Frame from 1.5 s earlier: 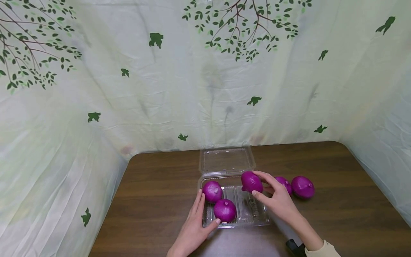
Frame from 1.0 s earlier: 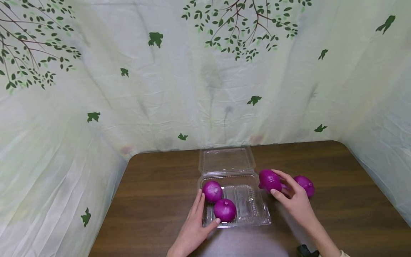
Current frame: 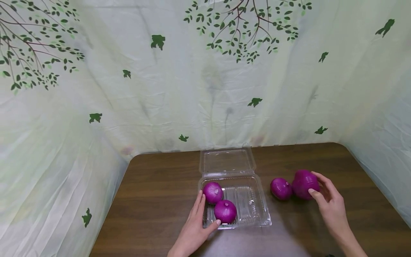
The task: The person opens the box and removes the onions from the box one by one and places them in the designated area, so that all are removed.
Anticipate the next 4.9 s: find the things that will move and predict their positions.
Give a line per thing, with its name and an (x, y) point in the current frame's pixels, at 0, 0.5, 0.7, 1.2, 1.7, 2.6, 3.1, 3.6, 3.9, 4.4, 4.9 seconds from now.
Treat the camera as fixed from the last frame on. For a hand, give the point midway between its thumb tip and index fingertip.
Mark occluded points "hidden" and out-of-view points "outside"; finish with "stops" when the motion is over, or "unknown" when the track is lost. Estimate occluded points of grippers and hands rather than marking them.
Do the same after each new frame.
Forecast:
purple onion: (307, 182) (324, 182) (329, 182) (330, 188) (327, 188) stops
right hand: (304, 181) (322, 178) (327, 177) (326, 178) (327, 179) (330, 181) (324, 178) (296, 180) (283, 183) (261, 189) (241, 196)

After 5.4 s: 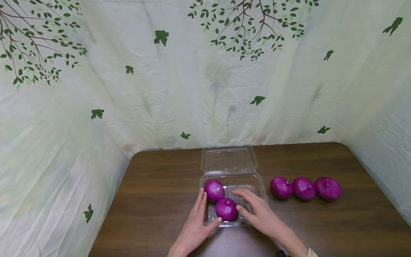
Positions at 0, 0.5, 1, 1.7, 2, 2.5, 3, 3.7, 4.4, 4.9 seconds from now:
purple onion: (226, 209) (226, 209) (226, 209) (227, 208) (231, 204) (238, 201) (246, 201) (255, 202) (271, 204) (281, 206)
right hand: (229, 200) (220, 204) (215, 207) (217, 205) (221, 202) (230, 199) (238, 198) (248, 200) (265, 200) (274, 201)

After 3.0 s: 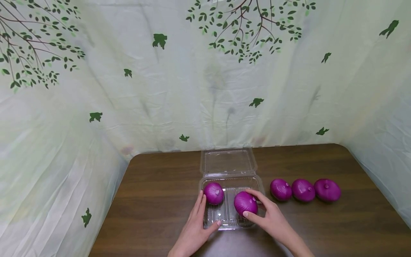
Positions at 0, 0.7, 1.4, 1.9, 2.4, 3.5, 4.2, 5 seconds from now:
purple onion: (245, 203) (254, 204) (271, 206) (281, 208) (286, 212) (288, 213) stops
right hand: (238, 200) (248, 202) (264, 202) (273, 204) (277, 208) (280, 208) stops

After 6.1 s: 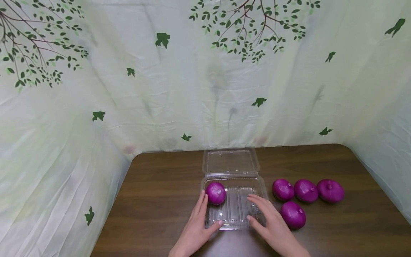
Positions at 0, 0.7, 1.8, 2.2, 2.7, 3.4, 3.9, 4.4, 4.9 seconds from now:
purple onion: (216, 193) (216, 193) (216, 194) (219, 195) (224, 196) (233, 199) (242, 204) (256, 204) (279, 204)
right hand: (240, 207) (218, 202) (207, 194) (211, 194) (214, 194) (223, 198) (231, 204) (247, 205) (270, 206)

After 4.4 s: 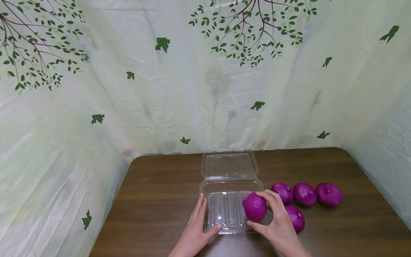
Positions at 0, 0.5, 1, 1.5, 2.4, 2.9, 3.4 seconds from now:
purple onion: (255, 207) (278, 207) (301, 209) (318, 213) (322, 223) (317, 219) (316, 218)
right hand: (246, 208) (269, 209) (291, 207) (308, 212) (315, 220) (312, 217) (310, 214)

